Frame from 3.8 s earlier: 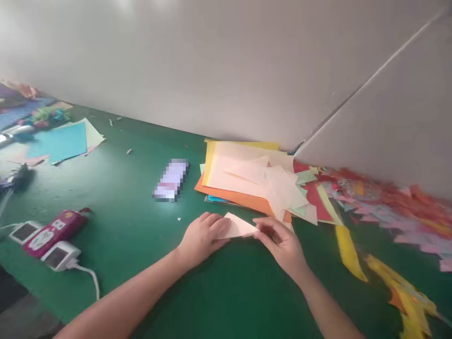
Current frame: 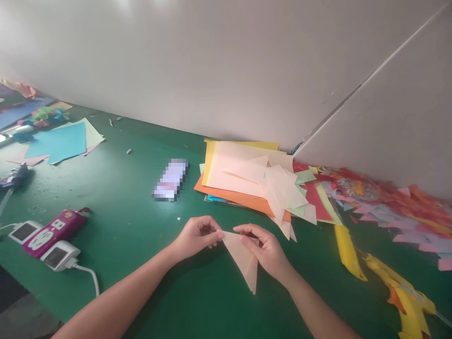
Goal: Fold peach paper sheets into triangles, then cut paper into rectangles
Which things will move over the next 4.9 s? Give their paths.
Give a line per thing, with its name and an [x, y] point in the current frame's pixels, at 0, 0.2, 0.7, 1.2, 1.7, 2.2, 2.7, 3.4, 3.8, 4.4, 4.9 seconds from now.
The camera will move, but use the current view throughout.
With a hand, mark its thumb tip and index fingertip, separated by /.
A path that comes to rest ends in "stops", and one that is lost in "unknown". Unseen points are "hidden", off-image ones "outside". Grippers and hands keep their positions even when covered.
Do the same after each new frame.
folded peach paper triangle: [244, 257] [245, 259] [243, 264] [241, 264] [240, 264] [241, 263] [245, 253] [235, 235] [233, 236] [230, 270] [238, 235]
left hand: [225, 234]/[219, 236] [226, 242]/[222, 235] [228, 244]/[228, 239] [227, 236]/[227, 233] [226, 235]/[227, 234] [226, 234]/[225, 234] [222, 230]/[220, 229] [225, 234]/[223, 239] [215, 226]/[224, 231] [232, 241]/[234, 226] [223, 228]/[216, 227]
right hand: [241, 237]/[235, 231] [237, 240]/[234, 239] [235, 240]/[233, 246] [235, 241]/[233, 245] [235, 240]/[233, 245] [236, 240]/[232, 244] [241, 232]/[238, 226] [243, 232]/[241, 236] [248, 230]/[239, 232] [239, 245]/[232, 256] [245, 232]/[247, 213]

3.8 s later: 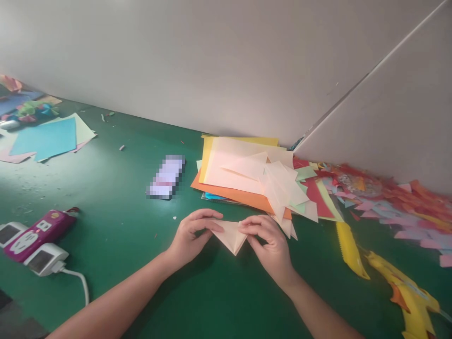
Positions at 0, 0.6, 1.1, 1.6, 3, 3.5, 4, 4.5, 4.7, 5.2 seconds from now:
folded peach paper triangle: [232, 235] [229, 273] [238, 235] [240, 233] [232, 241] [233, 241] [234, 247] [230, 243] stops
left hand: [213, 226]/[223, 231] [230, 241]/[233, 225] [221, 228]/[214, 226] [219, 226]/[210, 234] [223, 236]/[224, 234] [222, 236]/[228, 235] [222, 236]/[230, 234] [215, 236]/[220, 239] [213, 235]/[219, 239] [215, 236]/[219, 244]
right hand: [248, 229]/[239, 232] [238, 245]/[231, 258] [244, 231]/[247, 211] [247, 225]/[247, 215] [241, 233]/[238, 229] [240, 233]/[233, 225] [240, 238]/[238, 227] [240, 239]/[239, 244] [241, 239]/[238, 242] [242, 247]/[236, 251]

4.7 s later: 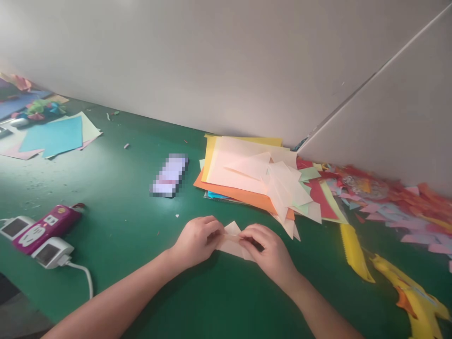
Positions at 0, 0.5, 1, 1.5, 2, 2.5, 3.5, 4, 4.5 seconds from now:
folded peach paper triangle: [232, 241] [231, 241] [231, 240] [233, 237] [229, 237] [228, 235] [235, 243] [234, 235] [256, 255]
left hand: [215, 234]/[221, 237] [217, 235]/[221, 242] [220, 235]/[221, 242] [211, 253]/[226, 250] [209, 277]/[228, 259] [204, 281]/[226, 258] [217, 265]/[231, 251] [229, 248]/[230, 244] [241, 248]/[240, 251]
right hand: [243, 238]/[240, 241] [244, 246]/[238, 250] [241, 247]/[240, 254] [242, 246]/[236, 250] [244, 247]/[234, 249] [244, 246]/[220, 237] [267, 250]/[243, 239] [249, 260]/[237, 241] [260, 261]/[255, 243]

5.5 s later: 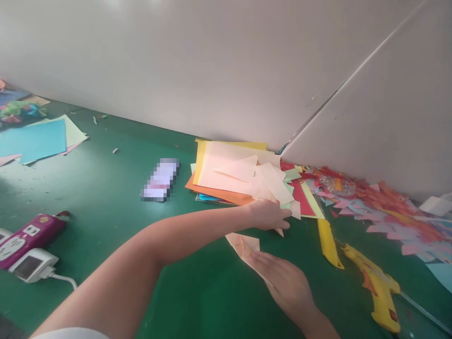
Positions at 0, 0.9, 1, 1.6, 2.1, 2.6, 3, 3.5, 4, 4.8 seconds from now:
folded peach paper triangle: [246, 250] [263, 222] [268, 226] [262, 220] [261, 210] [261, 215] [260, 220] [262, 219] [270, 233] [265, 220]
left hand: [276, 221]/[281, 226] [275, 217]/[284, 209] [266, 221]/[279, 212] [264, 208]/[265, 212] [263, 197]/[261, 201] [261, 195]/[262, 193] [262, 192]/[263, 189] [264, 207]/[261, 209] [257, 217]/[272, 219] [252, 208]/[271, 213]
right hand: [266, 269]/[246, 257] [257, 231]/[256, 215] [257, 232]/[258, 217] [260, 234]/[258, 213] [258, 228]/[257, 209] [259, 231]/[258, 216] [265, 234]/[257, 223] [260, 225]/[258, 211] [282, 252]/[273, 245] [278, 237]/[263, 220]

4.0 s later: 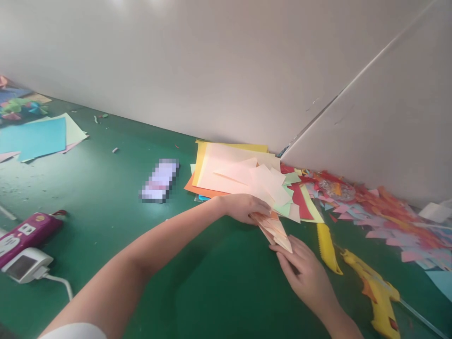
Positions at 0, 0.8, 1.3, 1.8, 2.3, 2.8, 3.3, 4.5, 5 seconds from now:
folded peach paper triangle: [269, 236] [264, 223] [270, 223] [277, 230] stops
creased peach paper sheet: [239, 171] [239, 171] [239, 171] [237, 172] [214, 186] [229, 239] [228, 263] [217, 273] [217, 285]
left hand: [256, 220]/[272, 223] [252, 211]/[270, 216] [253, 219]/[272, 219] [232, 184]/[235, 163] [207, 203]/[203, 183] [222, 245]/[215, 207] [204, 230]/[222, 213] [219, 244]/[221, 231] [224, 243]/[228, 252]
right hand: [281, 256]/[272, 249] [277, 241]/[262, 223] [277, 232]/[263, 226] [262, 252]/[248, 248] [242, 242]/[234, 229] [243, 254]/[232, 261] [236, 279]/[225, 275] [230, 293]/[225, 299] [232, 261]/[241, 270]

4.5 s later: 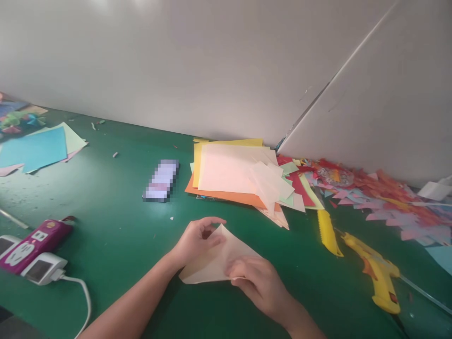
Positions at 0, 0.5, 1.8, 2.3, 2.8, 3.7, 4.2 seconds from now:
creased peach paper sheet: [220, 259] [221, 264] [224, 254] [217, 254] [228, 263] [232, 264] [235, 265]
left hand: [222, 237]/[224, 224] [227, 235]/[232, 242] [214, 221]/[210, 213] [210, 226]/[215, 218] [225, 240]/[224, 246] [233, 252]/[224, 261] [232, 254]/[220, 263]
right hand: [236, 279]/[232, 285] [236, 250]/[245, 259] [246, 258]/[239, 252] [234, 271]/[225, 267] [241, 247]/[248, 251] [244, 243]/[255, 249] [245, 243]/[255, 248]

